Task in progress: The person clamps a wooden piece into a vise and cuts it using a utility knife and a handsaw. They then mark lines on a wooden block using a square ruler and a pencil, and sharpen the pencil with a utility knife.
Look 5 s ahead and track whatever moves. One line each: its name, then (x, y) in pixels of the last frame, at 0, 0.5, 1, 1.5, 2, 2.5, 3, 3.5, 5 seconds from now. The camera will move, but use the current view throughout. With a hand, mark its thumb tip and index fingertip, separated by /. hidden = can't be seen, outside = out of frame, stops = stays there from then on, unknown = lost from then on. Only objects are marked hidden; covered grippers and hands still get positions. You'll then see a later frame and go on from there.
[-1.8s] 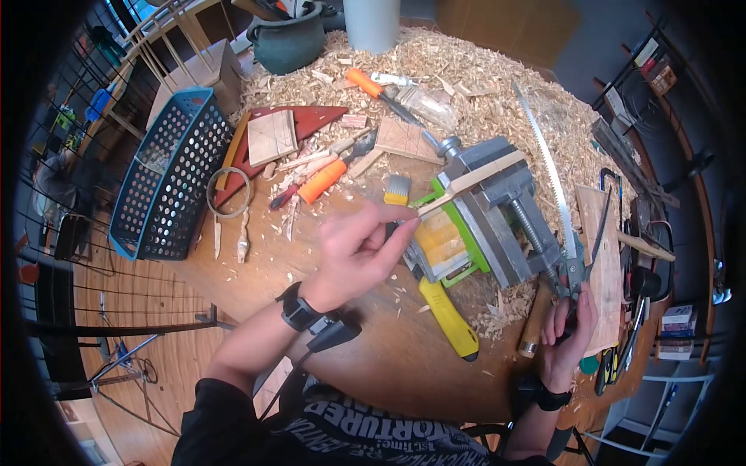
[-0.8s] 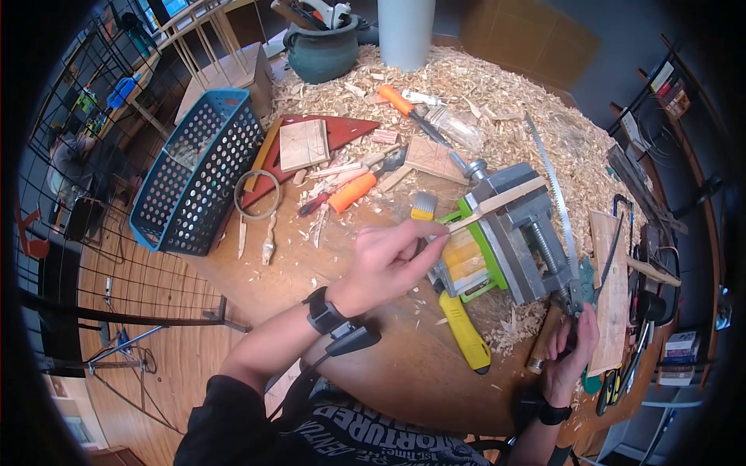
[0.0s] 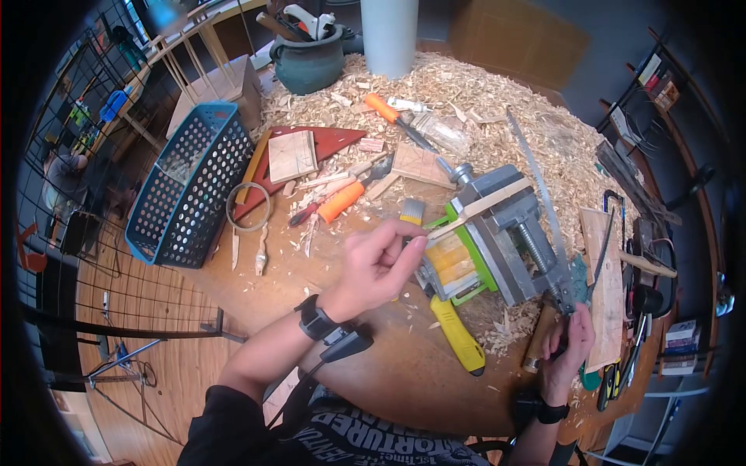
narrow-bladed handsaw with gray handle: (557, 236) (559, 237) (560, 238) (549, 231) (602, 257) (580, 254) (571, 252) stops
left hand: (417, 239)/(420, 236) (409, 233)/(415, 234) (413, 231)/(414, 234) (410, 233)/(412, 236) (401, 223)/(410, 233) (400, 223)/(408, 235) (401, 224)/(407, 235) (399, 221)/(405, 230) (386, 213)/(384, 207)
right hand: (578, 314)/(566, 301) (579, 311)/(566, 304) (578, 310)/(565, 302) (573, 310)/(562, 302) (609, 308)/(596, 301) (577, 299)/(582, 293) (586, 300)/(587, 299) (591, 299)/(589, 300) (595, 299)/(582, 308)

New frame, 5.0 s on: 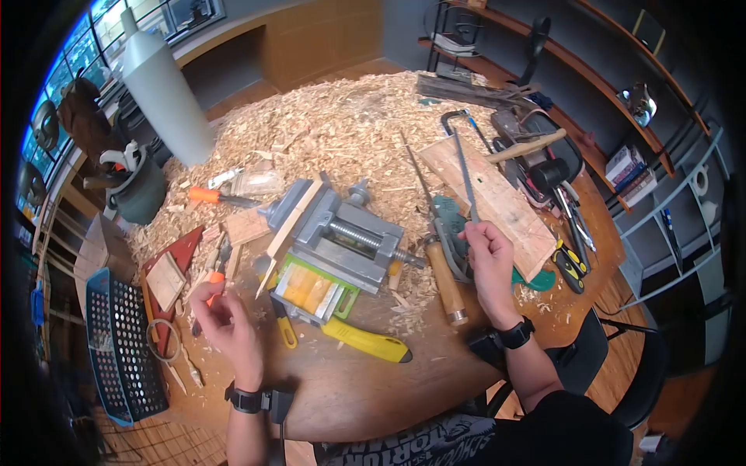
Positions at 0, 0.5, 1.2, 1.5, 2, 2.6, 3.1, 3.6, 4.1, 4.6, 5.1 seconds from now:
yellow utility knife: (362, 339) (362, 339) (362, 339) (362, 339) (362, 339) (357, 339) (379, 312) (319, 293) (321, 291) (323, 290) (328, 284)
left hand: (230, 289)/(224, 287) (234, 285)/(232, 291) (224, 284)/(216, 286) (224, 283)/(217, 287) (224, 283)/(215, 287) (240, 288)/(233, 291) (214, 290)/(221, 295) (260, 295)/(258, 291) (274, 293)/(260, 283) (269, 292)/(258, 280) (271, 289)/(262, 288)
right hand: (469, 224)/(462, 240) (469, 225)/(463, 240) (471, 224)/(465, 240) (470, 225)/(464, 240) (418, 287)/(426, 295) (348, 354)/(358, 334) (356, 344)/(360, 325) (296, 315)/(316, 295) (299, 309)/(321, 290) (300, 307)/(324, 288) (304, 303)/(330, 286)

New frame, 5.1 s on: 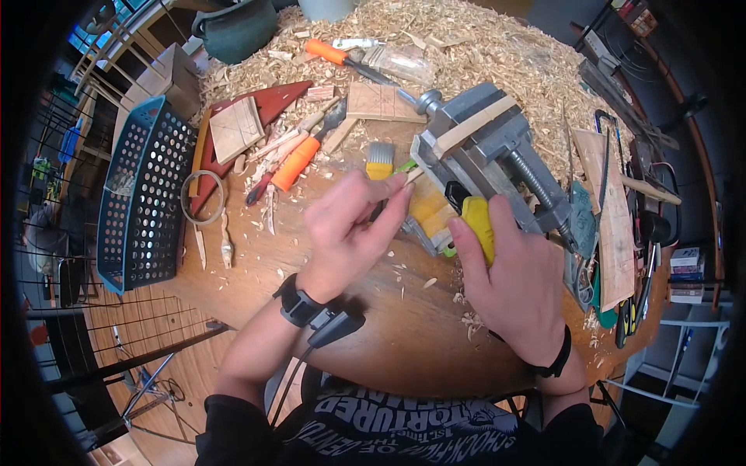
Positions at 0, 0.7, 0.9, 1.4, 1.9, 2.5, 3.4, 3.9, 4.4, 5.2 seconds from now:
yellow utility knife: (476, 217) (469, 220) (480, 215) (463, 227) (477, 220) (470, 222) (473, 220) (482, 218) (469, 229) (452, 184)
right hand: (450, 229)/(486, 223) (447, 234)/(482, 224) (459, 227)/(495, 225) (440, 242)/(474, 230) (454, 233)/(490, 228) (447, 237)/(481, 224) (449, 234)/(484, 227) (460, 228)/(496, 230) (445, 246)/(480, 236) (443, 204)/(440, 161)

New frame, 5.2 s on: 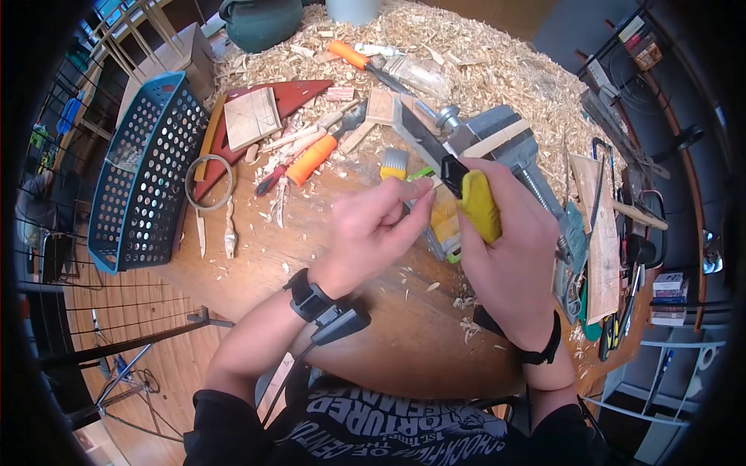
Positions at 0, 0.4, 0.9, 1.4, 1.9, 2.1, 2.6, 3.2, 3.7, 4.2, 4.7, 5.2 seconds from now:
yellow utility knife: (476, 192) (462, 186) (482, 241) (523, 240) (511, 222) (506, 214) (509, 226) (498, 208) (519, 231) (501, 200) (506, 209) (508, 213)
right hand: (466, 210)/(470, 170) (473, 201)/(467, 169) (463, 259)/(483, 239) (517, 252)/(520, 257) (504, 227)/(517, 234) (498, 221)/(513, 231) (500, 231)/(515, 240) (492, 216)/(510, 226) (510, 235)/(528, 249) (496, 209)/(514, 220) (498, 215)/(515, 226) (503, 221)/(519, 230)

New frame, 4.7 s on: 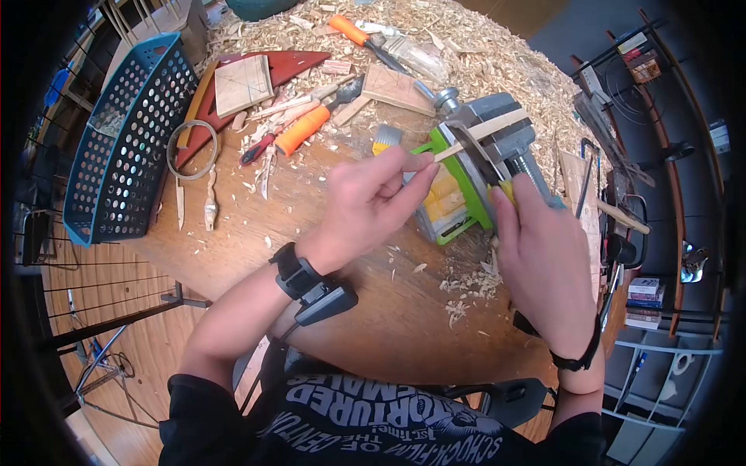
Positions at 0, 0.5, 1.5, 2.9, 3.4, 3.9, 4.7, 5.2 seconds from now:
yellow utility knife: (506, 191) (508, 196) (506, 198) (504, 201) (502, 198) (498, 190) (494, 181) (504, 205)

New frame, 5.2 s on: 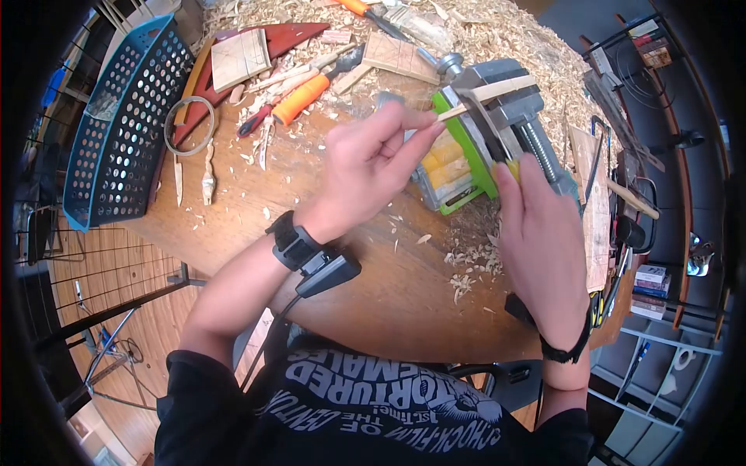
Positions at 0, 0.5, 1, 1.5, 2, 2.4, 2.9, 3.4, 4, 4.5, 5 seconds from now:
yellow utility knife: (512, 171) (511, 169) (499, 142) (505, 162) (509, 161) (499, 142) (496, 137) (497, 139) (482, 166) (471, 153) (470, 153)
right hand: (501, 173)/(514, 185) (503, 176)/(518, 186) (491, 146)/(506, 167) (497, 167)/(512, 183) (499, 167)/(514, 182) (493, 148)/(506, 169) (487, 140)/(504, 163) (505, 153)/(506, 180) (473, 183)/(496, 164) (454, 163)/(479, 152) (448, 165)/(479, 156)

